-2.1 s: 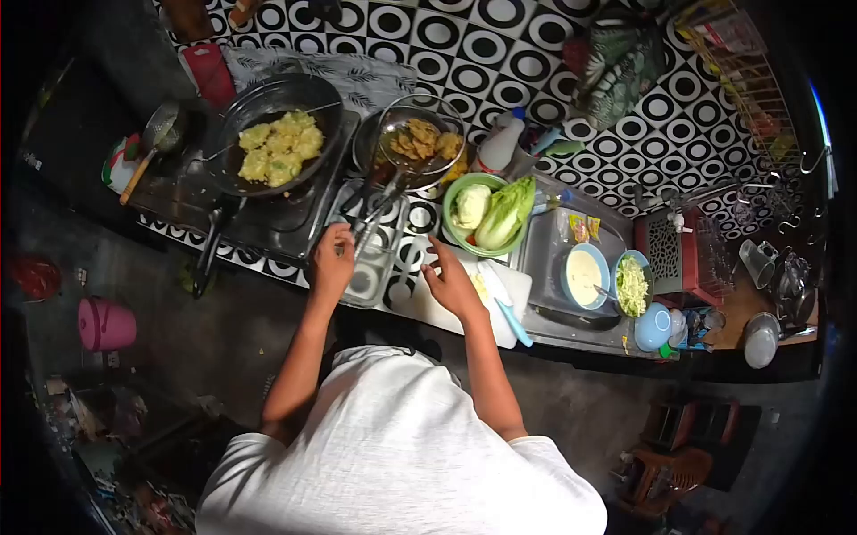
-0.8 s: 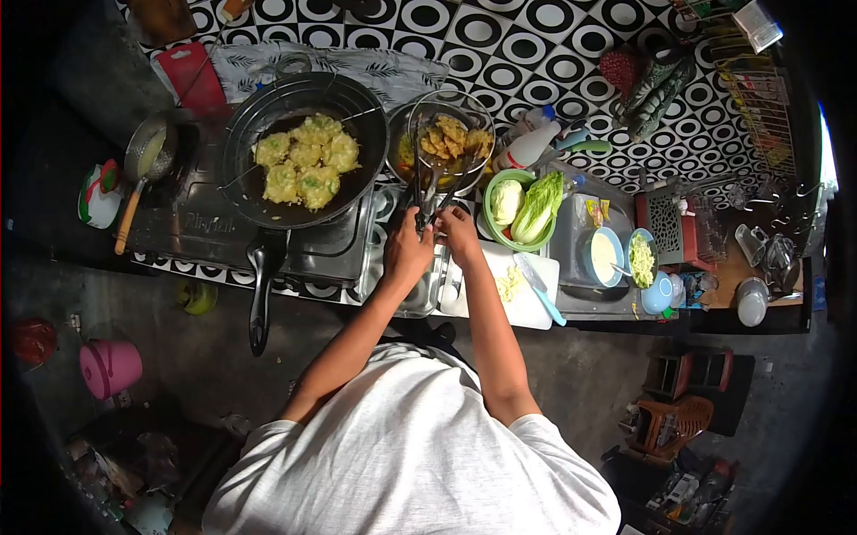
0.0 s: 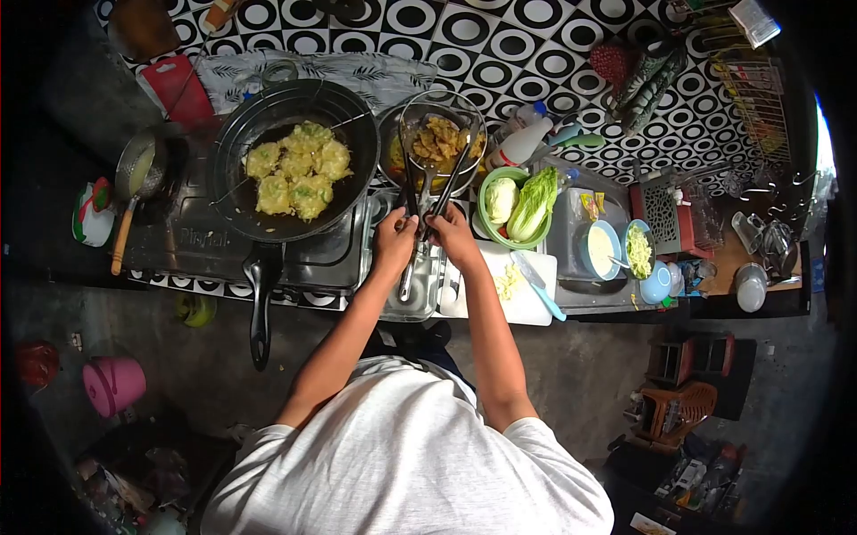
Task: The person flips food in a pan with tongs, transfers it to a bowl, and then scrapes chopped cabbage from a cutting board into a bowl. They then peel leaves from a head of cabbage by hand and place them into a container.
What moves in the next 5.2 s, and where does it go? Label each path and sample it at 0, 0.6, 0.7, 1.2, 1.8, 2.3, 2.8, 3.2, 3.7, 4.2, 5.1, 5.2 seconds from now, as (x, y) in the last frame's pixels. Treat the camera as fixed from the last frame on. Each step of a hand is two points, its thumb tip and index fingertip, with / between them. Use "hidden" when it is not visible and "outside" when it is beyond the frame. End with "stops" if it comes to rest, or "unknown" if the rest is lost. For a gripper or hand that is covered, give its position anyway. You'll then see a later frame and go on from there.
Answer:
black and steel tongs: (428, 190) (486, 242) (495, 251) (487, 233) (468, 241) (359, 175) (335, 171) stops
left hand: (417, 218)/(407, 208) (469, 278)/(475, 285) (476, 288)/(483, 291) (432, 329)/(431, 320) (261, 322)/(257, 305) (251, 315)/(241, 292) (253, 309)/(246, 293) (258, 313)/(250, 298) (258, 313)/(251, 301) (255, 310)/(249, 299) stops
right hand: (427, 216)/(427, 208) (477, 290)/(474, 262) (489, 299)/(473, 272) (487, 284)/(494, 257) (489, 282)/(502, 243) (436, 171)/(391, 138) (374, 136)/(347, 130) (404, 145)/(369, 130) (396, 146)/(361, 130) (404, 154)/(368, 131) (412, 164)/(377, 135) (406, 160)/(369, 135)

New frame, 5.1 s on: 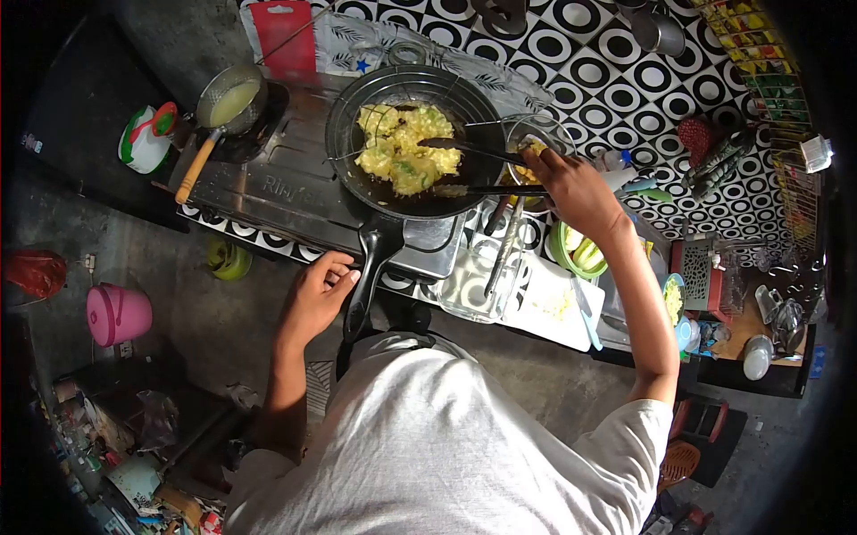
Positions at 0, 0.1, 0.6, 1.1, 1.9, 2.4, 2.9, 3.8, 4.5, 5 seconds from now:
black and steel tongs: (490, 170) (490, 170) (485, 168) (473, 165) (472, 164) (475, 166) (485, 162) (490, 175) (496, 162) (492, 162)
yellow fritter with green fleck: (411, 174) (411, 174) (408, 175) (407, 173) (403, 170) (403, 160) (407, 148) (412, 169) (408, 169) (402, 165)
right hand: (554, 183)/(530, 149) (552, 179)/(526, 147) (545, 191)/(529, 155) (535, 191)/(519, 154) (524, 192)/(513, 154) (522, 199)/(518, 156) (538, 201)/(525, 156) (536, 202)/(524, 163) (554, 186)/(536, 150) (539, 198)/(530, 160)

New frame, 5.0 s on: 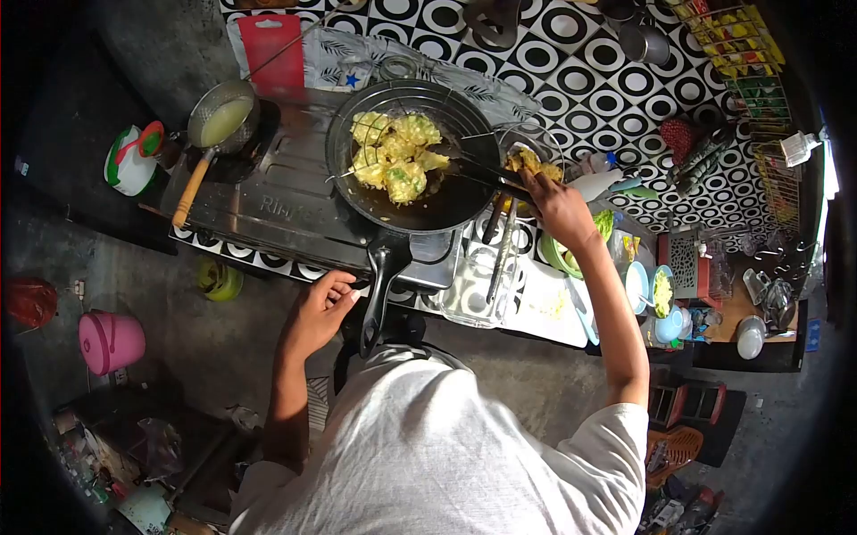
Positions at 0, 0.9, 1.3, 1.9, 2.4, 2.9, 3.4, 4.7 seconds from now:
black and steel tongs: (489, 174) (498, 183) (509, 186) (509, 186) (492, 204) (491, 204) (510, 180) (502, 201)
yellow vegetable fritter: (433, 159) (437, 165) (445, 171) (429, 180) (430, 179) (431, 178) (438, 161) (448, 178)
right hand: (535, 206)/(526, 170) (549, 211)/(535, 178) (566, 222)/(555, 182) (565, 215)/(550, 174) (549, 230)/(531, 190) (539, 236)/(526, 197) (554, 220)/(550, 183) (552, 231)/(541, 188)

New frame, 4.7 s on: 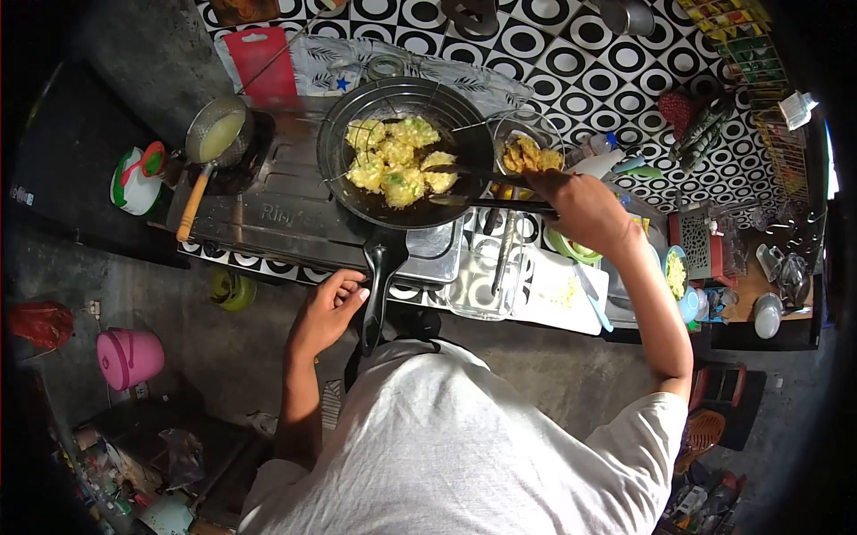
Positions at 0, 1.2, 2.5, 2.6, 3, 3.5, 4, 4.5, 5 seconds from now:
black and steel tongs: (494, 190) (473, 210) (466, 201) (465, 208) (473, 214) (493, 195) (478, 160) (464, 162) (452, 159)
left hand: (365, 292)/(362, 280) (342, 305)/(341, 291) (331, 313)/(332, 300) (331, 314)/(331, 300) (342, 312)/(341, 298) (356, 302)/(352, 288) (373, 302)/(364, 289) (373, 295)/(364, 279) (354, 295)/(351, 279)
right hand: (548, 217)/(532, 173) (533, 248)/(521, 207) (525, 243)/(515, 201) (524, 247)/(512, 205) (528, 249)/(513, 203) (556, 218)/(531, 176) (531, 176)/(511, 148) (515, 174)/(501, 147) (497, 172)/(489, 143)

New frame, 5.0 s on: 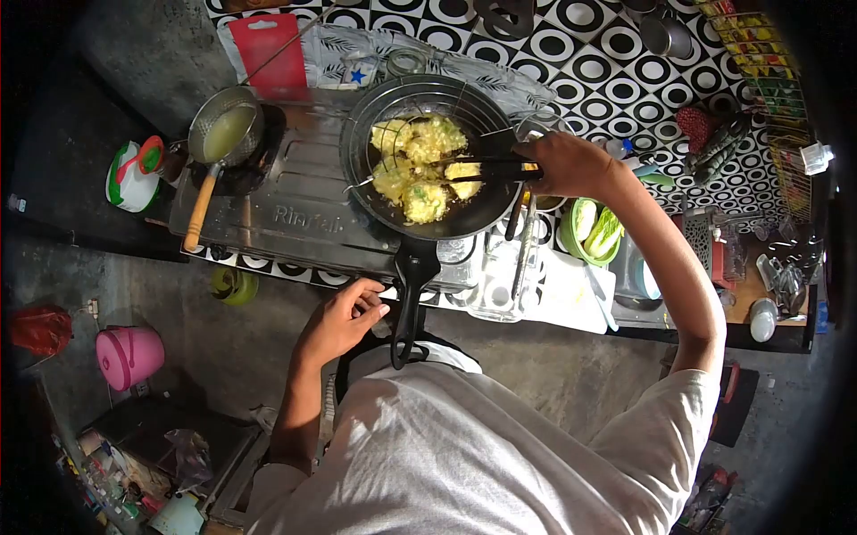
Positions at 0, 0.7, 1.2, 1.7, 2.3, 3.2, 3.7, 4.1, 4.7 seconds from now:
black and steel tongs: (487, 170) (470, 162) (451, 164) (445, 161) (439, 157) (441, 158) (432, 156) stops
right hand: (533, 187)/(525, 155) (536, 167)/(507, 138) (507, 141)/(500, 142) (500, 131)/(489, 131) (499, 131)/(463, 124) (493, 132)/(473, 127) (464, 124)/(444, 122) (467, 122)/(449, 121) (477, 134)/(459, 123)

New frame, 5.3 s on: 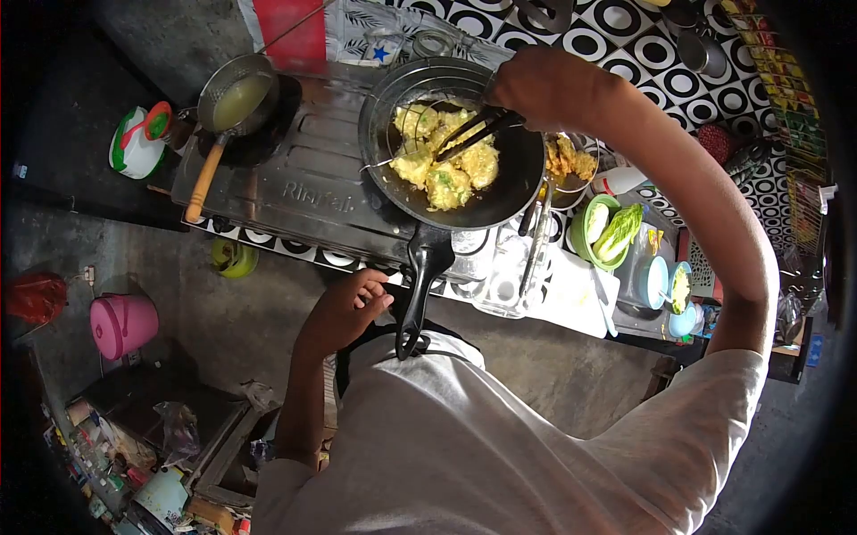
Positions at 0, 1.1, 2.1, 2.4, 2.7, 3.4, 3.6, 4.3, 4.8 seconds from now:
black and steel tongs: (473, 132) (458, 138) (532, 200) (528, 207) (538, 194) (519, 198) (520, 199) (527, 180) (527, 182)
left hand: (390, 300)/(385, 280) (379, 298)/(376, 279) (405, 297)/(402, 276) (407, 298)/(403, 279) (406, 297)/(403, 279) (408, 297)/(405, 278) (406, 296)/(402, 279) (396, 295)/(391, 277) (396, 293)/(392, 275)
right hand: (531, 113)/(509, 100) (509, 116)/(490, 103) (583, 216)/(562, 178) (583, 222)/(560, 193) (595, 206)/(566, 173) (569, 228)/(556, 190) (575, 232)/(565, 189) (572, 205)/(559, 185) (568, 203)/(554, 181)

